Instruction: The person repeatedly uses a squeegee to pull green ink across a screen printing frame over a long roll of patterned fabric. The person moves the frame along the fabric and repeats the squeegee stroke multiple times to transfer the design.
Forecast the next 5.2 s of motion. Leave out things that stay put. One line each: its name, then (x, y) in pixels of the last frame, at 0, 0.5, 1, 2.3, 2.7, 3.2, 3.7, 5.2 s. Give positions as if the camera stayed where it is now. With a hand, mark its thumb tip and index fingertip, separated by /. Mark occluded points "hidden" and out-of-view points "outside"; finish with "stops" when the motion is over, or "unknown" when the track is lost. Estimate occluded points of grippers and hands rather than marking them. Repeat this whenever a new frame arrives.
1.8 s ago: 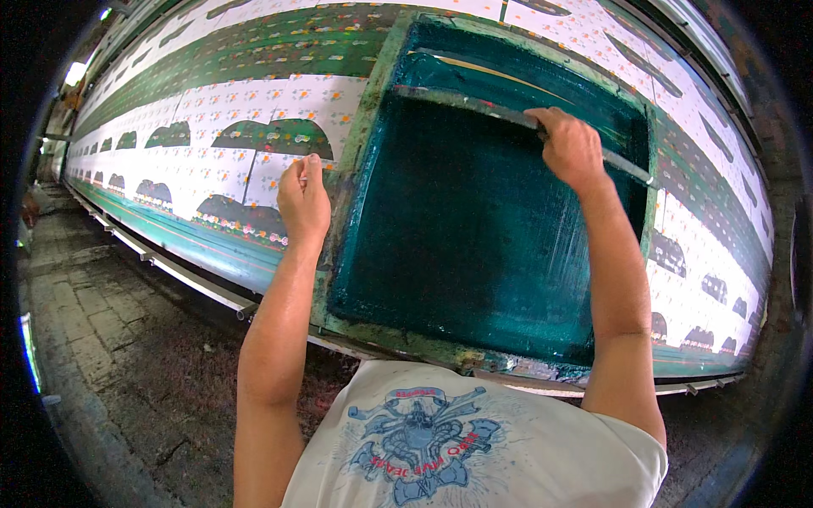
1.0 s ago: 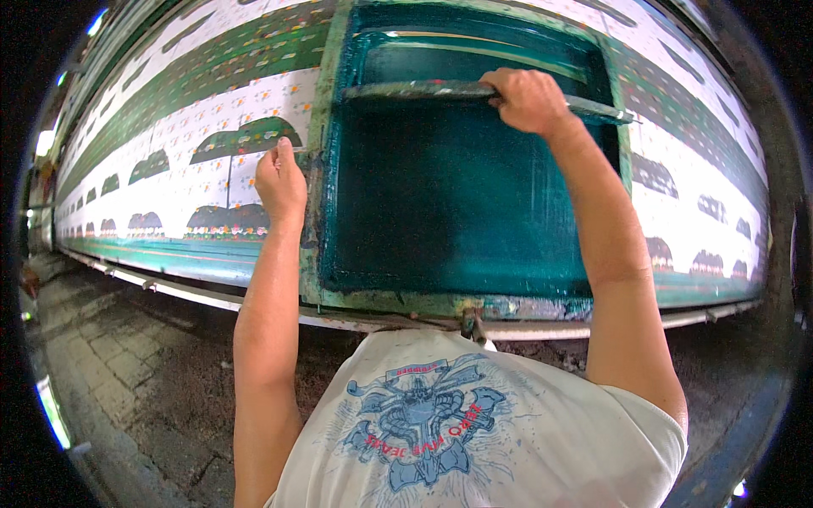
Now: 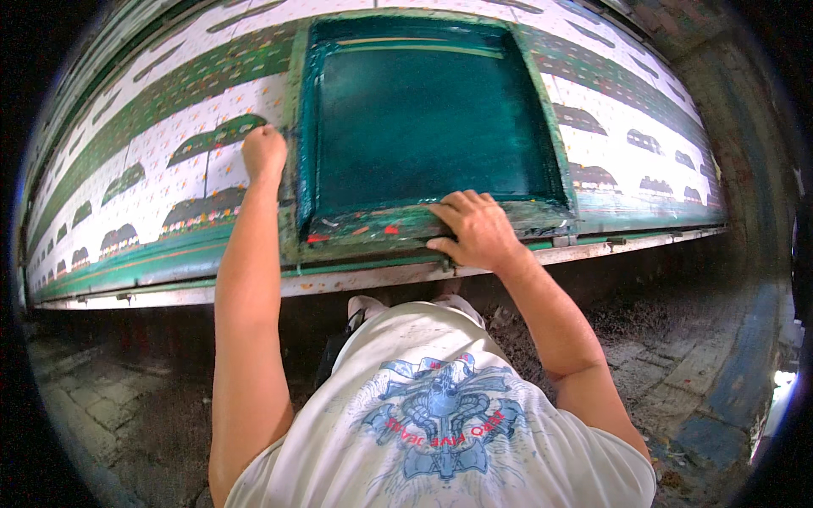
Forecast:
green screen printing frame: (426, 121) (405, 132) (438, 122) (591, 128) (645, 144) (661, 151) (620, 148) (648, 149)
paint-stained squeegee: (434, 221) (469, 216) (469, 216) (469, 216) (469, 216) (469, 216) (469, 216) (647, 170)
left hand: (268, 125)/(270, 135) (241, 137)/(238, 151) (234, 141)/(230, 161) (395, 50)/(383, 73) (553, 93)/(537, 102) (590, 119)/(570, 122) (597, 125)/(581, 128) (608, 127)/(594, 131)
right hand: (430, 243)/(435, 207) (563, 186)/(564, 167) (563, 162)/(560, 145) (674, 148)/(654, 134) (692, 172)/(680, 161) (700, 183)/(688, 171) (687, 189)/(690, 176) (660, 176)/(654, 163)

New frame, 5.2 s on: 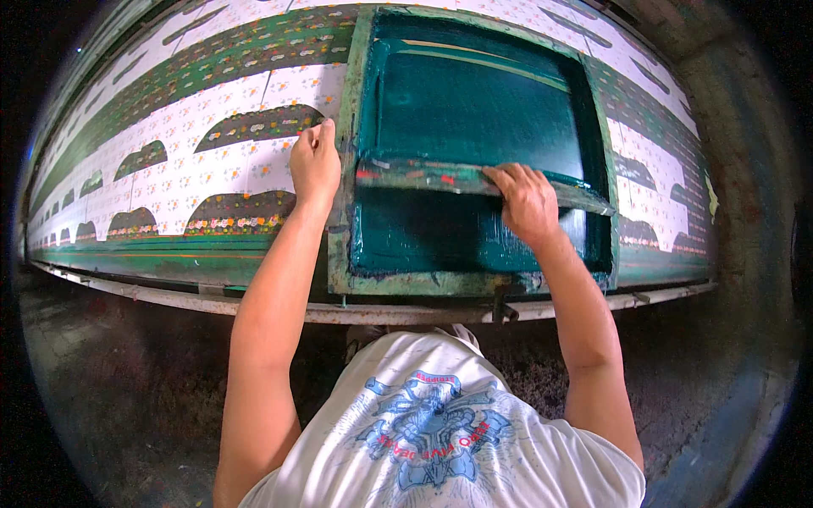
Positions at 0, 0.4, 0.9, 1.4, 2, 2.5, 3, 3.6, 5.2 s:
green screen printing frame: (480, 142) (476, 151) (471, 153) (472, 152) (476, 157) (484, 150) (457, 140) (502, 149) (680, 201)
paint-stained squeegee: (483, 182) (481, 83) (476, 76) (475, 68) (482, 199) (476, 241) (680, 267) stops
left hand: (326, 120)/(328, 130) (316, 131)/(311, 142) (312, 134)/(306, 147) (308, 134)/(307, 154) (322, 119)/(318, 138) (315, 126)/(316, 122) (283, 132)/(278, 138) (278, 136)/(269, 159) (612, 134)/(600, 155)
right hand: (513, 194)/(490, 168) (505, 86)/(488, 73) (507, 76)/(488, 61) (497, 72)/(486, 59) (513, 215)/(497, 200) (480, 286)/(491, 251) (595, 277)/(604, 262) (614, 226)/(613, 201) (715, 230)/(703, 216)

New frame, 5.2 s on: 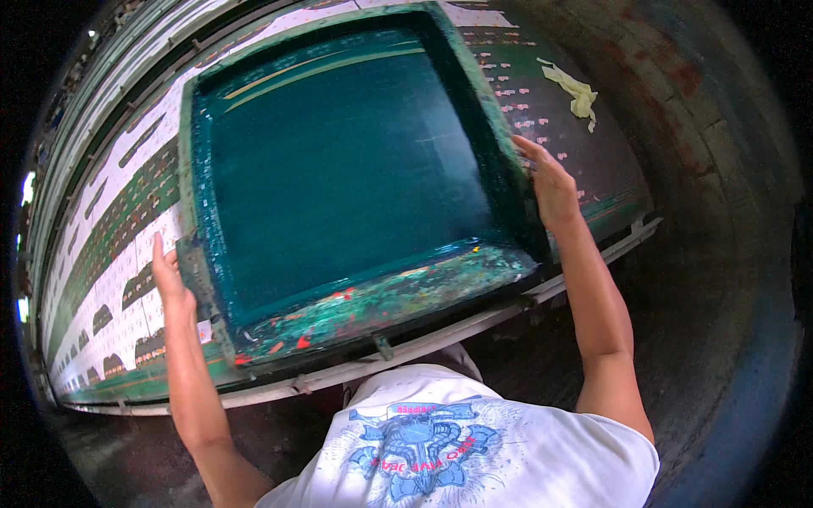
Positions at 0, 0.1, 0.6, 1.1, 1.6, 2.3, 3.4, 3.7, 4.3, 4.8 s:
green screen printing frame: (349, 178) (380, 168) (387, 172) (390, 172) (374, 178) (366, 187) (366, 184) (368, 190) (373, 188) (390, 170)
paint-stained squeegee: (387, 302) (387, 302) (387, 302) (387, 302) (403, 275) (385, 240) (352, 93) (356, 108) (413, 264) (429, 270)
left hand: (157, 234)/(190, 239) (182, 233)/(215, 235) (213, 228)/(239, 230) (237, 222)/(253, 227) (238, 217)/(257, 233) (242, 217)/(254, 224) (235, 240)/(235, 243) (237, 234)/(241, 244) (241, 229)/(244, 223) (233, 217)/(234, 219)
right hand: (541, 151)/(509, 136) (564, 150)/(534, 136) (568, 166)/(543, 151) (506, 246)/(497, 223) (435, 268)/(416, 256) (419, 237)/(389, 223) (369, 92)/(350, 87) (371, 111)/(357, 103) (434, 265)/(412, 257) (416, 322)/(415, 294)

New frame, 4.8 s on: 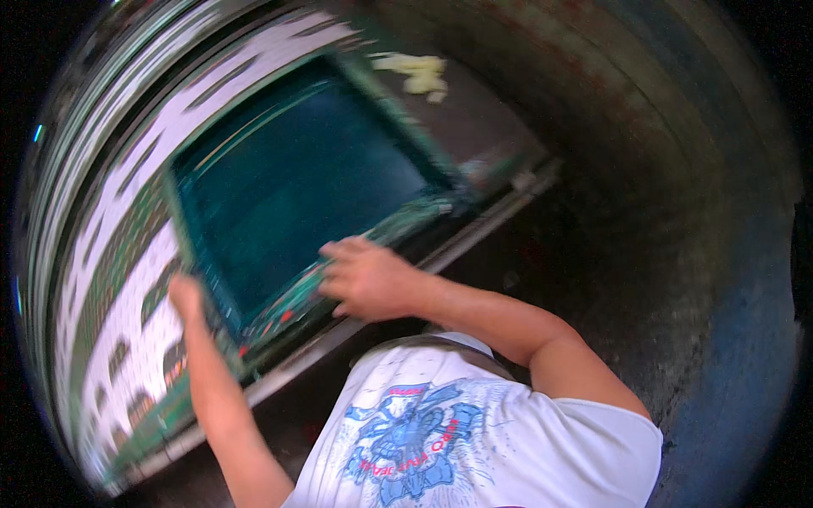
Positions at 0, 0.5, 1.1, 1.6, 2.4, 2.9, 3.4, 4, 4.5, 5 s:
green screen printing frame: (311, 190) (263, 217) (305, 186) (300, 190) (444, 114) (463, 129) (501, 73) (420, 13) outside outside
left hand: (183, 274)/(186, 276) (179, 275)/(177, 284) (187, 283)/(205, 303) (191, 280)/(211, 300) (264, 209)/(265, 244) (333, 214)/(326, 232) (403, 172)/(392, 185) (337, 103)/(344, 119) (287, 37)/(288, 61) (272, 35)/(274, 55)
right hand: (341, 318)/(331, 288) (448, 244)/(448, 227) (452, 166)/(444, 147) (478, 126)/(459, 114) (561, 91)/(548, 79) (558, 98)/(543, 86) (569, 51)/(545, 44) outside outside outside

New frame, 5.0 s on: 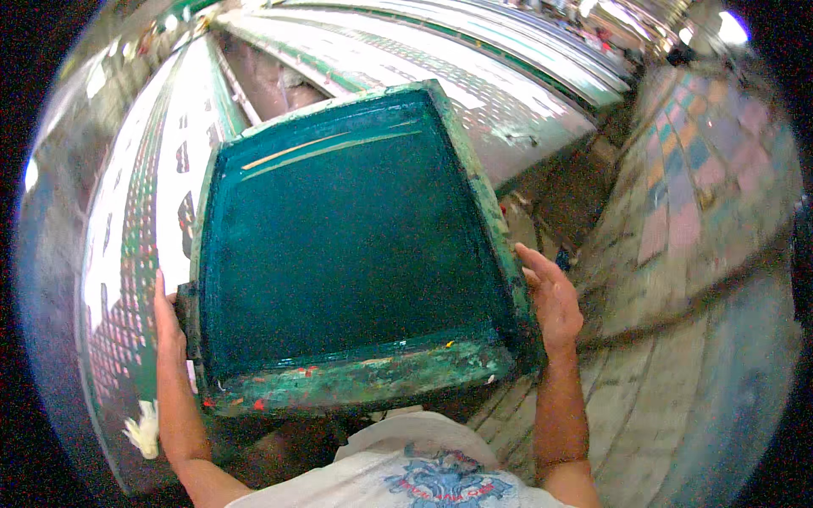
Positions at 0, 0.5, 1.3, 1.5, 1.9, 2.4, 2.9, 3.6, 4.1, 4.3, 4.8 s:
green screen printing frame: (356, 248) (346, 215) (308, 383) (299, 384) (269, 341) (239, 284) (189, 211) (192, 171) (199, 215) (201, 204) (194, 188)
paint-stained squeegee: (362, 378) (362, 378) (362, 378) (362, 378) (362, 378) (362, 378) (362, 378) (362, 378) (362, 378) (255, 146) (242, 155)
left hand: (155, 266)/(187, 274) (179, 344)/(186, 342) outside outside outside outside (224, 438)/(243, 416) (199, 269)/(215, 284) (204, 269)/(224, 287) (203, 263)/(228, 281) (195, 250)/(212, 269)
right hand: (556, 280)/(528, 247) (515, 159)/(481, 152) (311, 188)/(278, 217) (277, 195)/(250, 228) (229, 190)/(209, 224) (225, 158)/(205, 185) (201, 126)/(188, 150) (213, 112)/(204, 125) (226, 128)/(216, 132) (264, 134)/(255, 139) (243, 141)/(237, 151)

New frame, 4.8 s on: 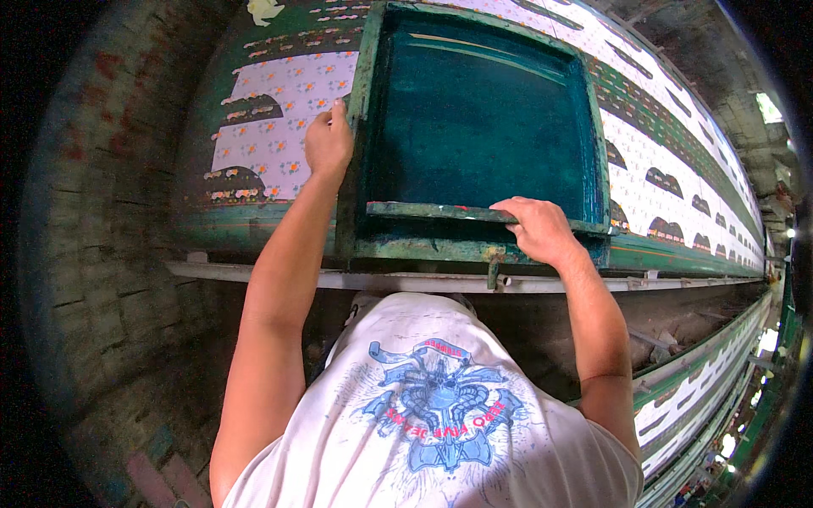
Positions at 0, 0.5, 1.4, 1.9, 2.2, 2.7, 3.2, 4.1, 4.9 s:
green screen printing frame: (480, 127) (480, 129) (474, 133) (469, 140) (471, 136) (480, 134) (489, 139) (465, 145) (480, 131)
paint-stained squeegee: (485, 216) (482, 232) (487, 75) (486, 52) (486, 69) (484, 194) (496, 239) (522, 239) (499, 162)
left hand: (340, 102)/(338, 121) (344, 103)/(343, 112) (322, 117)/(314, 125) (316, 126)/(312, 130) (320, 126)/(318, 128) (325, 115)/(328, 127) (327, 110)/(325, 124) (304, 112)/(296, 129) (331, 107)/(329, 135)
right hand: (513, 227)/(496, 210) (509, 244)/(487, 217) (500, 79)/(483, 66) (500, 57)/(485, 48) (499, 74)/(485, 65) (505, 198)/(489, 183) (481, 263)/(486, 229) (545, 275)/(540, 256) (526, 174)/(514, 158)

